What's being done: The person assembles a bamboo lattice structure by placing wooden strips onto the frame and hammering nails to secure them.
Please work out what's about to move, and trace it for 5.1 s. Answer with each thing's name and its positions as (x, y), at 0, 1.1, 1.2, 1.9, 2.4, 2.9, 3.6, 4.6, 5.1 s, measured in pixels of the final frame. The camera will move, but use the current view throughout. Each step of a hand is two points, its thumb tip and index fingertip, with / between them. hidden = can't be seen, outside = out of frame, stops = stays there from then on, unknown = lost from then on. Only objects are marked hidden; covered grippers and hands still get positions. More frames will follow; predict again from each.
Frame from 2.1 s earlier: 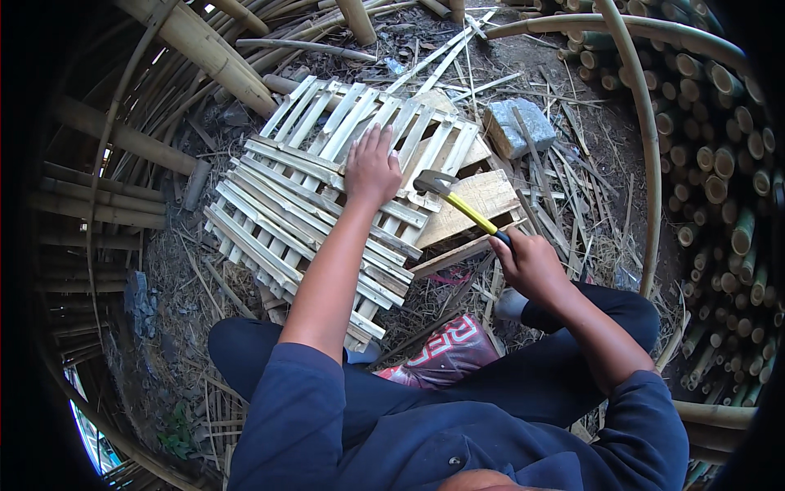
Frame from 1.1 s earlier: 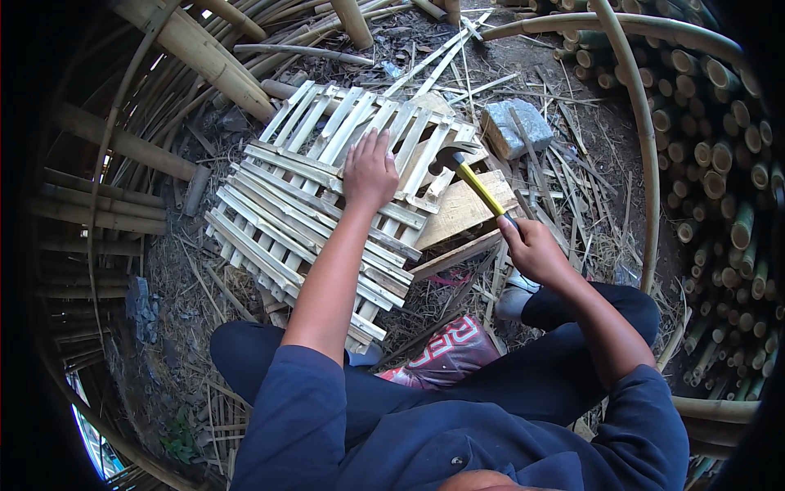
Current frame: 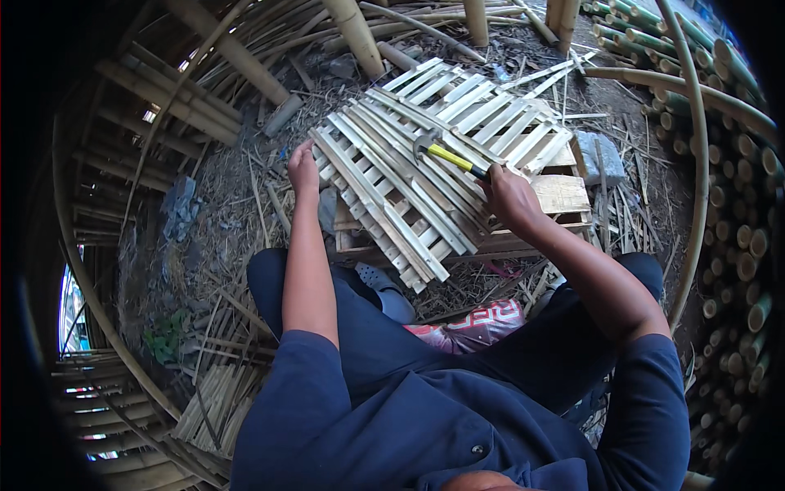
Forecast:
yellow-handled claw hammer: (455, 160) (446, 171) (437, 170) (421, 166) stops
clear plastic bag: (328, 210) (329, 195) (311, 194) (294, 193) (254, 202) (349, 155) (356, 166) (380, 180) (399, 185)
left hand: (308, 150)/(314, 141) (287, 189)/(294, 187) (284, 178)/(291, 176) (285, 202)/(280, 201) (242, 190)/(239, 189) (305, 144)/(317, 136) (347, 157)/(338, 151) (361, 183)/(355, 156) (378, 224)/(383, 189)
right hand: (485, 183)/(496, 182) (456, 178)/(461, 170) (465, 177)/(469, 171) (441, 159)/(450, 154) (446, 155)/(454, 152) (434, 155)/(438, 148) (403, 212)/(397, 205) (407, 202)/(415, 189) (424, 198)/(425, 167)

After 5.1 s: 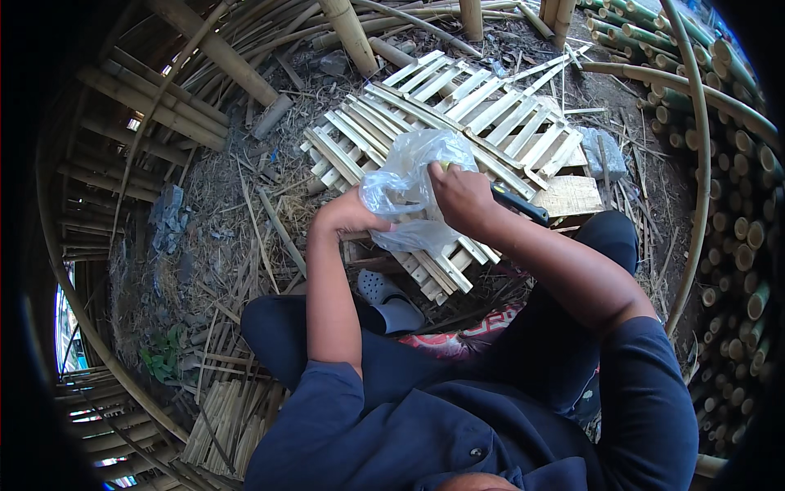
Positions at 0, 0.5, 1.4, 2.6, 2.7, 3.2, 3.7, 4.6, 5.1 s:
clear plastic bag: (413, 189) (415, 169) (416, 183) (407, 181) (395, 178) (326, 177) (286, 196) (278, 179) (271, 206)
left hand: (393, 231)/(395, 193) (387, 165)/(383, 145) (383, 160)/(391, 164) (364, 154)/(369, 156) (345, 150)/(354, 152) (254, 163)/(261, 154) (254, 223)/(257, 217) (246, 210)/(254, 189) (258, 226)/(269, 212)
right hand: (440, 202)/(440, 169) (450, 201)/(451, 166) (454, 180)/(445, 173) (446, 149)/(451, 153) (442, 145)/(447, 151) (435, 147)/(441, 147) (433, 154)/(438, 152) (470, 163)/(472, 163) (466, 165)/(472, 164)

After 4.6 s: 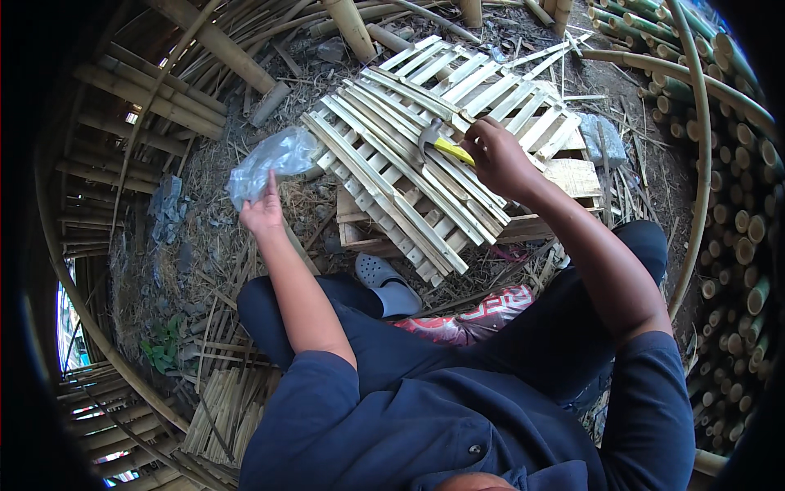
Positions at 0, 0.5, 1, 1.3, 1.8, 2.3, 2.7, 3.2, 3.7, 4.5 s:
yellow-handled claw hammer: (459, 152) (459, 152) (459, 152) (459, 152) (459, 152) (459, 152) (473, 159) (472, 144) (559, 121) (618, 169)
clear plastic bag: (275, 164) (267, 192) (318, 222) (298, 223) stops
small metal nail: hidden hidden hidden hidden (476, 163) (444, 151) (437, 142) (439, 132) (471, 138) (523, 156)
left hand: (243, 197)/(251, 176) (255, 212)/(266, 198) (303, 225)/(312, 237) (278, 160)/(261, 155) (474, 174)/(475, 158) (446, 153)/(449, 147) (444, 143)/(438, 139) (443, 132)/(440, 127) (474, 140)/(468, 135) (525, 161)/(522, 156)
right hand: (465, 144)/(467, 144) (461, 146)/(468, 145) (466, 152)/(473, 153) (459, 160)/(471, 163) (471, 165)/(481, 175) (505, 164)/(521, 163) (499, 184)/(508, 179) (484, 165)/(500, 176) (544, 147)/(547, 174) (592, 202)/(590, 225)

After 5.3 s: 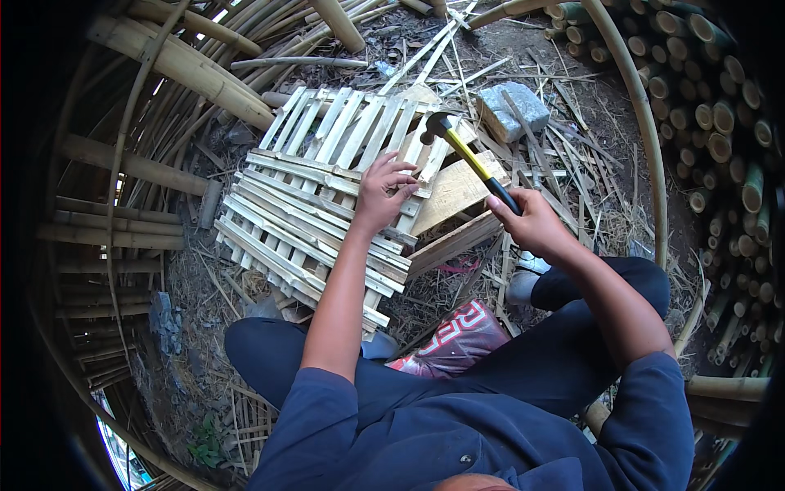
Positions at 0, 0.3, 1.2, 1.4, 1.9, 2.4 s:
yellow-handled claw hammer: (470, 158) (473, 145) (460, 187) (458, 185) (456, 200) (459, 196)
right hand: (486, 200)/(499, 222) (494, 184)/(492, 208) (481, 213)/(495, 220) (481, 215)/(495, 222) (484, 225)/(501, 233) (482, 223)/(499, 232)

